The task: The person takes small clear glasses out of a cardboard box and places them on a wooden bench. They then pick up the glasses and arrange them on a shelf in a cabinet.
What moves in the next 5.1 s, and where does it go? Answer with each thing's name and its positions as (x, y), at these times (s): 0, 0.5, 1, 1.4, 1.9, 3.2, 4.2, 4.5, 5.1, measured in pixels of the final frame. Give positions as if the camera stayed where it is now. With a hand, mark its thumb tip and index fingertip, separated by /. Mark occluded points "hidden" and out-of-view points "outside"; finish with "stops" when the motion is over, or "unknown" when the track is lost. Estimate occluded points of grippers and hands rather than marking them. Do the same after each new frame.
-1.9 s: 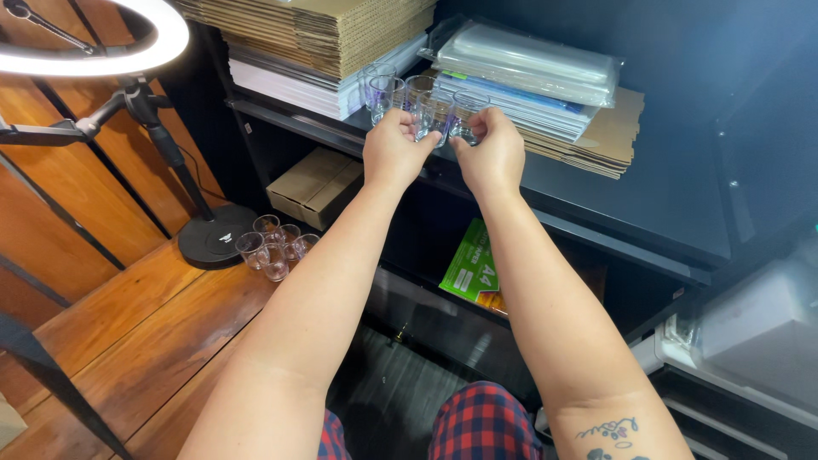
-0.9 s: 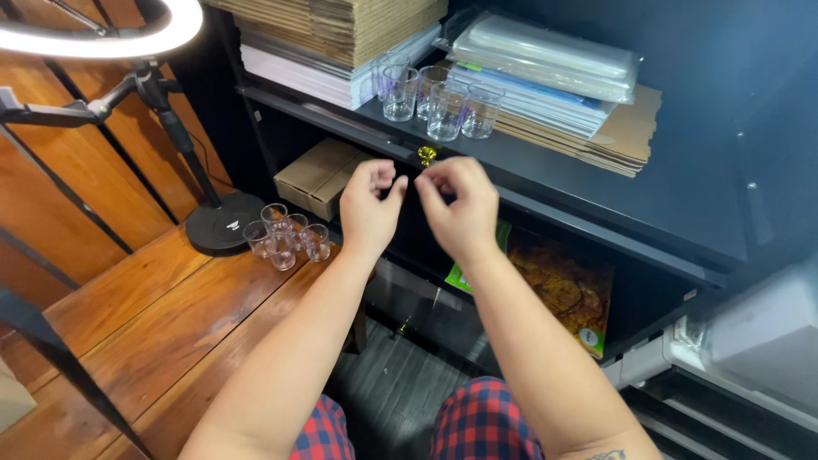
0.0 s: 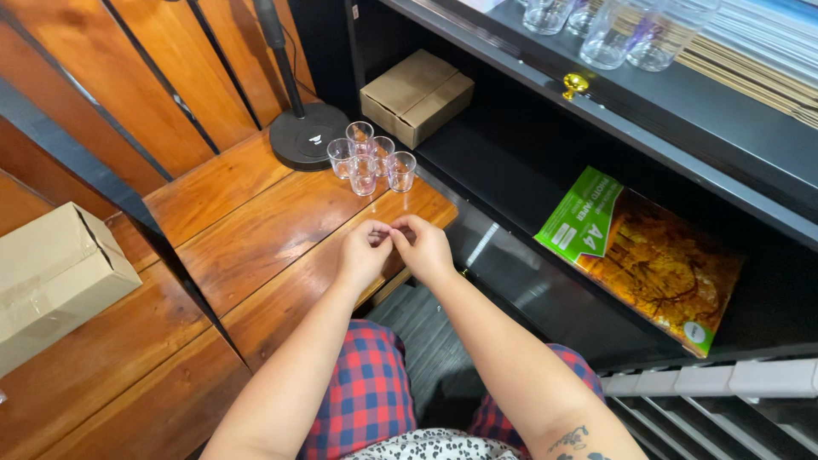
small clear glass: (363, 175) (363, 175) (357, 171) (358, 181) (361, 189) (381, 184) (732, 64) (743, 48) (730, 48)
left hand: (393, 236)/(390, 230) (356, 198)/(345, 185) (355, 195)/(344, 170) (358, 202)/(345, 174) (363, 207)/(354, 184) (385, 206)/(371, 178) (738, 105)/(710, 67) (752, 87)/(726, 57) (741, 69)/(717, 43)
right hand: (392, 232)/(392, 226) (371, 224)/(384, 191) (353, 212)/(373, 173) (359, 211)/(375, 184) (360, 209)/(370, 183) (379, 209)/(390, 177) (726, 108)/(790, 65) (743, 92)/(803, 55) (728, 86)/(780, 54)

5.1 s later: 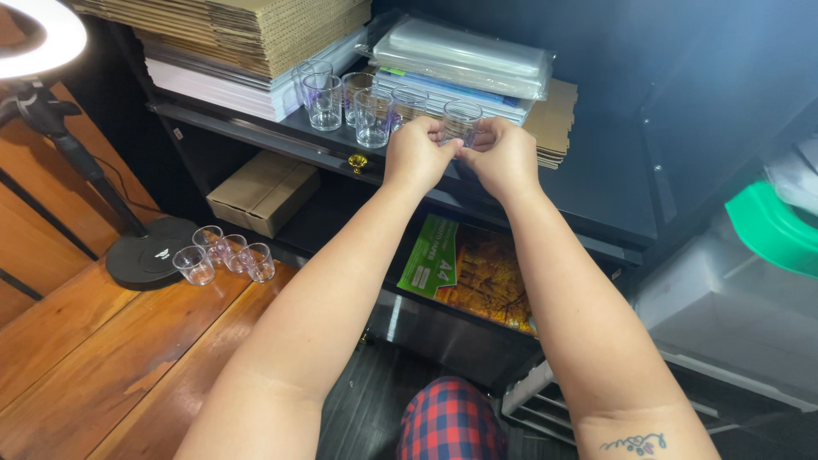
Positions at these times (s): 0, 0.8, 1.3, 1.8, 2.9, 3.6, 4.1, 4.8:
small clear glass: (258, 262) (258, 262) (258, 262) (258, 262) (249, 268) (252, 271) (254, 273) (298, 250)
left hand: (457, 142)/(441, 127) (446, 165)/(429, 138) (327, 310)/(324, 291) (265, 329)/(265, 317) (239, 289)/(227, 275) (249, 288)/(231, 273) (252, 289)/(232, 273) (298, 268)/(277, 248)
right hand: (456, 154)/(478, 128) (465, 171)/(489, 130) (340, 297)/(339, 270) (258, 326)/(257, 312) (244, 289)/(258, 261) (242, 287)/(252, 262) (243, 288)/(254, 266) (289, 274)/(302, 245)

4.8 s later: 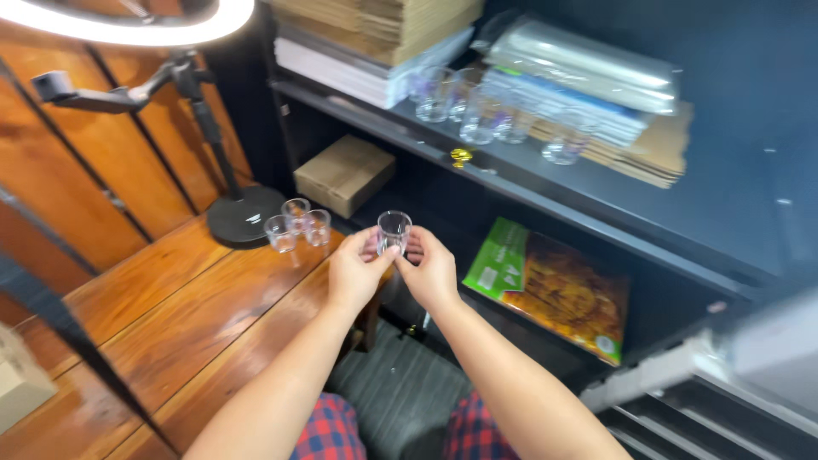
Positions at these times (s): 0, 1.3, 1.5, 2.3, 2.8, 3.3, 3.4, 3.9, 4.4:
small clear glass: (392, 234) (535, 130) (535, 130) (540, 126) (529, 136) stops
left hand: (398, 250)/(379, 229) (546, 146)/(519, 130) (547, 145)/(519, 130) (552, 146)/(521, 130) (512, 187)/(495, 167) (393, 272)/(392, 267) (377, 287)/(375, 280) (287, 283)/(287, 274) (273, 248)/(263, 232)
right hand: (390, 255)/(405, 230) (546, 147)/(562, 132) (545, 149)/(561, 132) (570, 150)/(589, 136) (542, 174)/(553, 170) (388, 271)/(390, 265) (370, 285)/(372, 279) (305, 287)/(309, 272) (279, 261)/(295, 232)

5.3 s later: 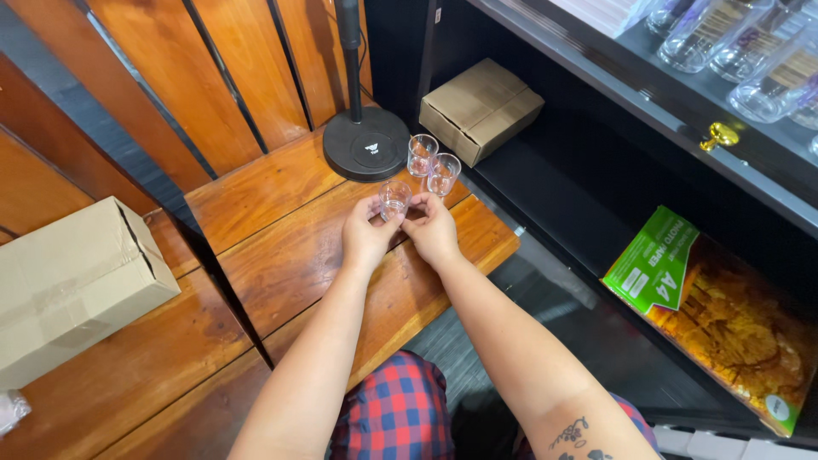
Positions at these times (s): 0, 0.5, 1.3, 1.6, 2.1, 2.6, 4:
small clear glass: (394, 202) (405, 213) (609, 203) outside outside outside outside
left hand: (404, 217)/(382, 196) (416, 232)/(391, 209) (636, 238)/(603, 200) outside outside outside (578, 308)/(577, 283)
right hand: (398, 218)/(413, 198) (410, 235)/(420, 204) (617, 242)/(652, 204) outside outside outside (588, 295)/(597, 276)

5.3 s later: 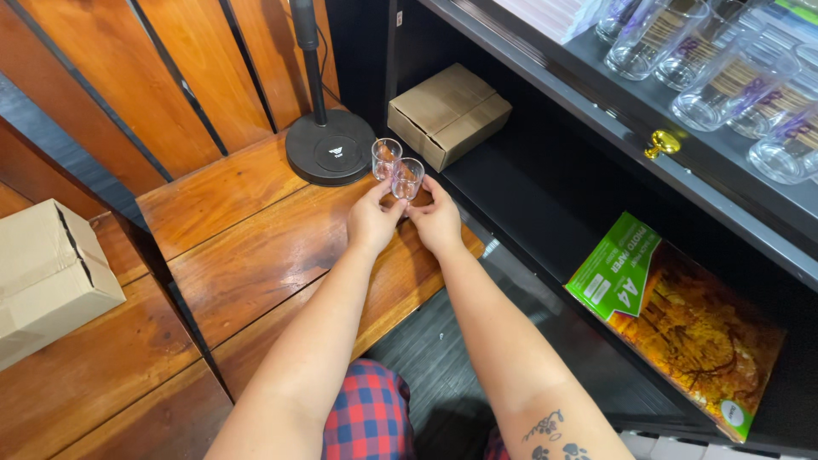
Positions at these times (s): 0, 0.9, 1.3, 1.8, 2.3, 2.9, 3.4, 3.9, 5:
small clear glass: (406, 179) (412, 193) (458, 208) (699, 209) outside outside outside outside outside
left hand: (406, 201)/(392, 179) (411, 212)/(396, 187) (467, 231)/(450, 201) (734, 262)/(701, 202) outside outside outside (695, 302)/(690, 280) (410, 252)/(408, 245)
right hand: (407, 208)/(426, 176) (410, 213)/(421, 187) (461, 232)/(476, 204) (708, 254)/(768, 227) outside outside outside (704, 293)/(724, 277) (405, 252)/(406, 240)

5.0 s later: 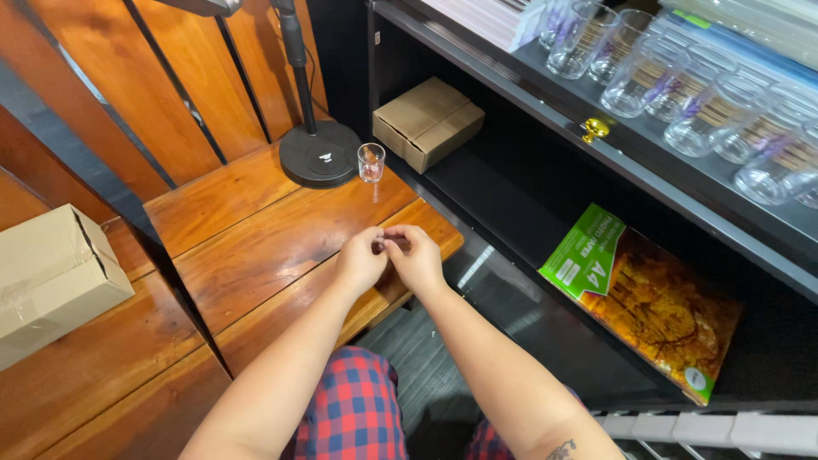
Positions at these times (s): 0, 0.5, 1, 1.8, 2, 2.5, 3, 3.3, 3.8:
small clear glass: (371, 162) (371, 162) (371, 162) (382, 183) (394, 195) (496, 195) (794, 221) outside outside
left hand: (392, 245)/(389, 239) (366, 190)/(355, 179) (363, 188)/(346, 162) (382, 197)/(366, 180) (395, 212)/(377, 192) (499, 227)/(476, 196) (816, 272)/(812, 206) outside outside
right hand: (385, 242)/(386, 232) (378, 196)/(390, 187) (373, 194)/(385, 159) (379, 195)/(390, 173) (391, 213)/(405, 187) (492, 228)/(519, 197) (795, 250)/outside outside outside

